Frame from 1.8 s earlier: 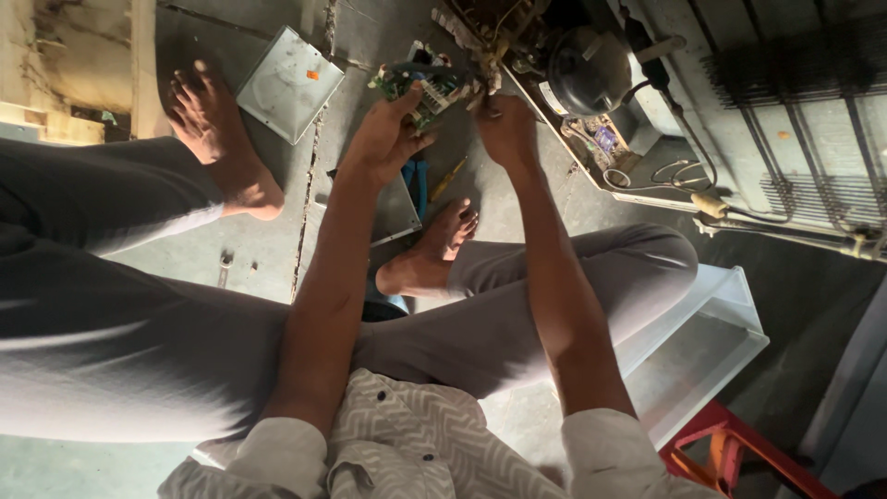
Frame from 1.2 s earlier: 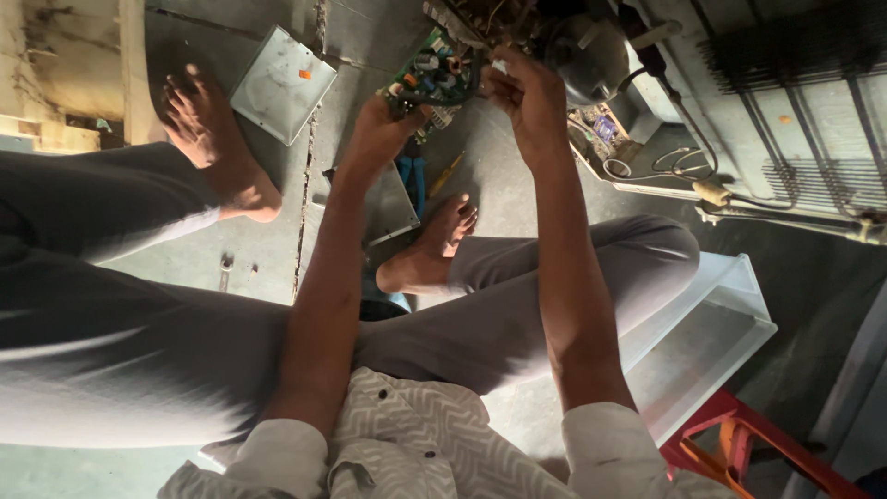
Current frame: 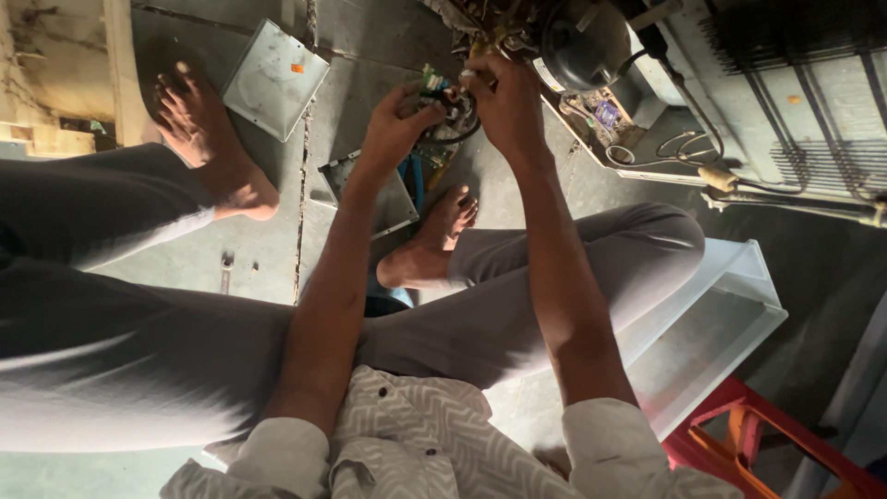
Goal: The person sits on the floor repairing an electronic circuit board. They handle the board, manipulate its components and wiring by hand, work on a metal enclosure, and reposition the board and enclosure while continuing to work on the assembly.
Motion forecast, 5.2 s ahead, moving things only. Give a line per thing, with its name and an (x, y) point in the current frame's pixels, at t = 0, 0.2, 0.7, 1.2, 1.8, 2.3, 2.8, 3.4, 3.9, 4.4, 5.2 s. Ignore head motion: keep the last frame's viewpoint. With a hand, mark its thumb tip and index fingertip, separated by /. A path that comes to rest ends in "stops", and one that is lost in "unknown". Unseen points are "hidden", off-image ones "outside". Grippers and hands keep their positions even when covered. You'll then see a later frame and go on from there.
green circuit board: (443, 105) (433, 108) (432, 111) (421, 105) (420, 103) (416, 119) (415, 103) (405, 95) (433, 98) (435, 98) (445, 98)
left hand: (437, 110)/(433, 86) (425, 104)/(423, 96) (431, 114)/(422, 98) (410, 96)/(410, 82) (410, 91)/(407, 74) (391, 84)/(407, 95) (394, 68)/(409, 86) (401, 72)/(383, 64) (440, 110)/(423, 81) (435, 112)/(427, 81) (442, 118)/(434, 80)
right hand: (468, 81)/(472, 68) (461, 89)/(468, 76) (466, 116)/(469, 92) (475, 92)/(472, 89) (460, 71)/(467, 43) (460, 99)/(462, 86) (447, 127)/(446, 110) (465, 122)/(460, 91) (462, 94)/(465, 65) (457, 101)/(455, 76) (453, 94)/(457, 72)

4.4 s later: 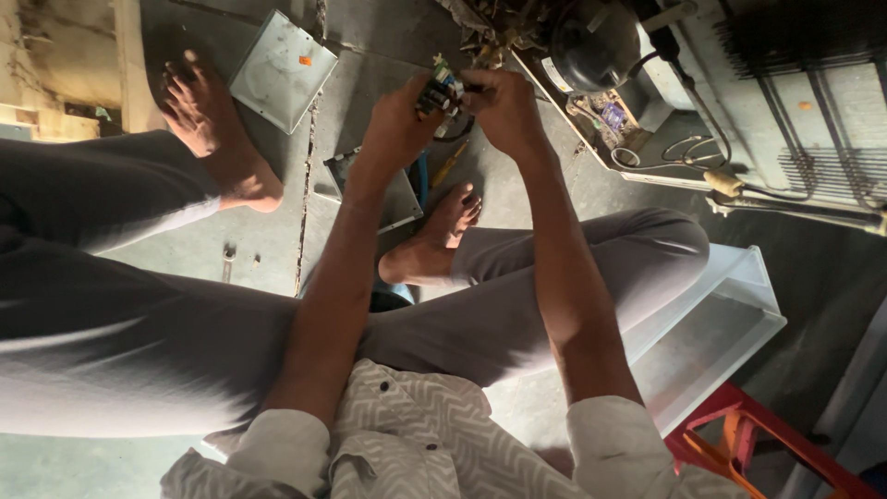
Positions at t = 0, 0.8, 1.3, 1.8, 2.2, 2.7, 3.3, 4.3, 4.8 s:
green circuit board: (442, 94) (452, 95) (456, 101) (459, 99) (460, 100) (466, 101) (454, 109) (427, 108) (424, 110)
wiring harness with connectors: (496, 39) (496, 39) (496, 39) (496, 46) (495, 48) (496, 49) (495, 44) (474, 47) (471, 51)
left hand: (442, 108)/(435, 78) (448, 115)/(441, 77) (451, 120)/(443, 82) (455, 118)/(443, 80) (457, 122)/(445, 81) (460, 123)/(452, 81) (466, 114)/(441, 89) (437, 84)/(429, 107) (428, 76)/(417, 100)
right hand: (464, 98)/(463, 73) (460, 91)/(464, 69) (469, 94)/(469, 84) (470, 85)/(486, 84) (471, 85)/(494, 86) (475, 88)/(505, 86) (467, 82)/(475, 68) (473, 85)/(469, 75) (477, 102)/(473, 88)

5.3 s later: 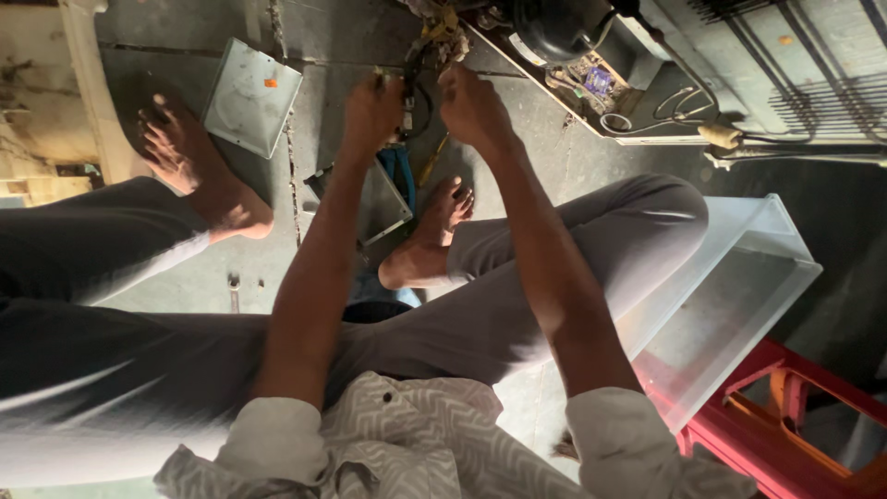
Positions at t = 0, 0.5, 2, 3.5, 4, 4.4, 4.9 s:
green circuit board: (399, 107) (399, 107) (392, 105) (422, 112) (415, 116) (405, 86) (410, 75)
left hand: (402, 64)/(392, 77) (389, 51)/(388, 79) (380, 61)/(378, 92) (397, 89)/(388, 118) (401, 99)/(380, 117) (400, 100)/(373, 105) (416, 114)/(401, 100)
right hand: (449, 93)/(445, 80) (442, 123)/(438, 110) (442, 86)/(439, 71) (450, 59)/(431, 71) (449, 66)/(430, 76) (427, 78)/(421, 85) (438, 82)/(424, 84)

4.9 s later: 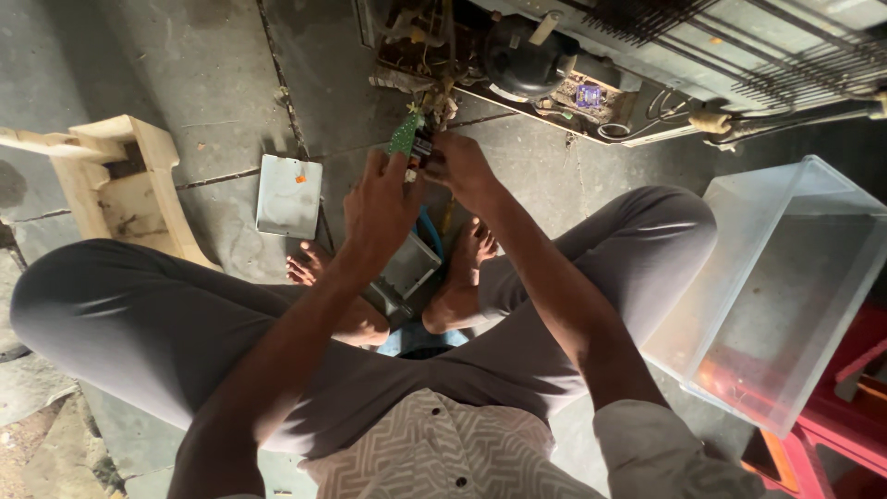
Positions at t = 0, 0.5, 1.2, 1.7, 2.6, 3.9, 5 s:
green circuit board: (412, 141) (408, 147) (399, 151) (411, 158) (413, 170) (419, 154) (450, 126)
open metal enclosure box: (403, 263) (403, 263) (403, 263) (403, 263) (403, 263) (397, 246) (363, 165)
left hand: (421, 174)/(406, 166) (408, 159)/(386, 151) (415, 192)/(372, 119) (407, 198)/(388, 120) (399, 166)/(401, 183) (387, 210)/(375, 221) (354, 111)/(308, 99)
right hand: (439, 138)/(428, 143) (430, 134)/(422, 138) (434, 143)/(420, 141) (442, 111)/(427, 121) (416, 150)/(417, 154) (436, 149)/(433, 147) (486, 99)/(440, 124)

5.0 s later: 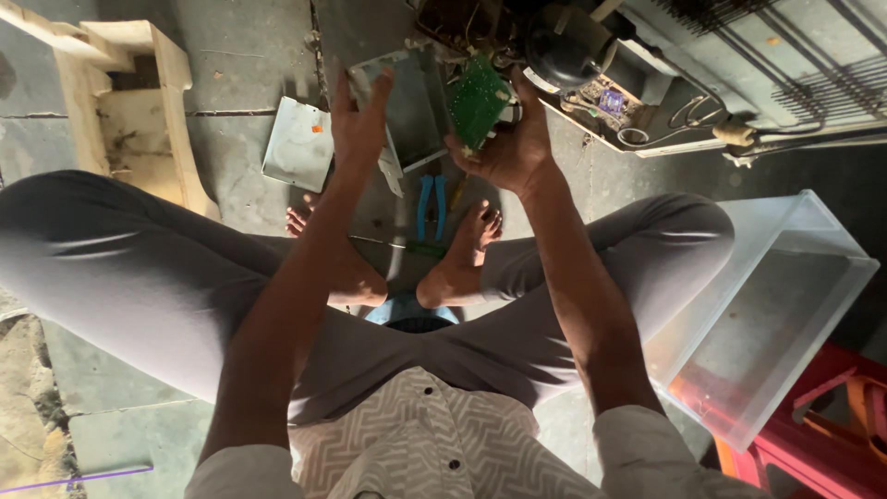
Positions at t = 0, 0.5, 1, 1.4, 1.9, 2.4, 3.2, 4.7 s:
green circuit board: (480, 103) (458, 108) (444, 120) (430, 127) (426, 129) (423, 133) (417, 130) (437, 140)
open metal enclosure box: (402, 111) (414, 122) (429, 126) (426, 126) (424, 128) (421, 133) (416, 134) (407, 142)
left hand: (386, 69)/(338, 50) (392, 96)/(354, 86) (402, 105)/(393, 88) (386, 83)/(413, 92) (396, 87)/(405, 82) (408, 94)/(400, 74) (384, 89)/(381, 89) (396, 117)/(378, 109)
right hand: (520, 80)/(469, 100) (448, 114)/(455, 103) (427, 132)/(467, 92) (425, 133)/(459, 104) (418, 132)/(455, 101) (431, 126)/(454, 115) (424, 126)/(449, 116) (465, 119)/(460, 124)

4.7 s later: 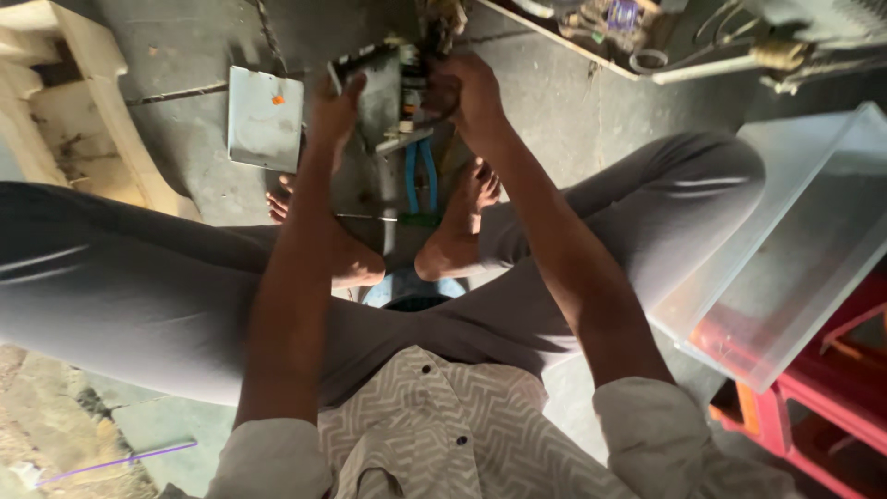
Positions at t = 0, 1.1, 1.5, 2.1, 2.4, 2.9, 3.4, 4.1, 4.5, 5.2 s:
green circuit board: (419, 89) (453, 119) (454, 124) (455, 131) (451, 129) (443, 134) (435, 128) (419, 96) (431, 68) (454, 51)
left hand: (367, 68)/(348, 57) (465, 129)/(466, 94) (428, 75)/(403, 48) (440, 74)/(451, 82) (440, 87)/(433, 74) (431, 81)/(433, 74) (430, 101)/(417, 72) (426, 96)/(397, 54) (428, 101)/(403, 42) (442, 82)/(432, 24)
right hand: (448, 59)/(443, 66) (476, 74)/(454, 86) (486, 78)/(452, 80) (483, 82)/(454, 90) (478, 81)/(451, 89) (449, 87)/(448, 79) (451, 81)/(454, 79) (406, 97)/(433, 71) (407, 82)/(454, 33) (432, 70)/(479, 24)

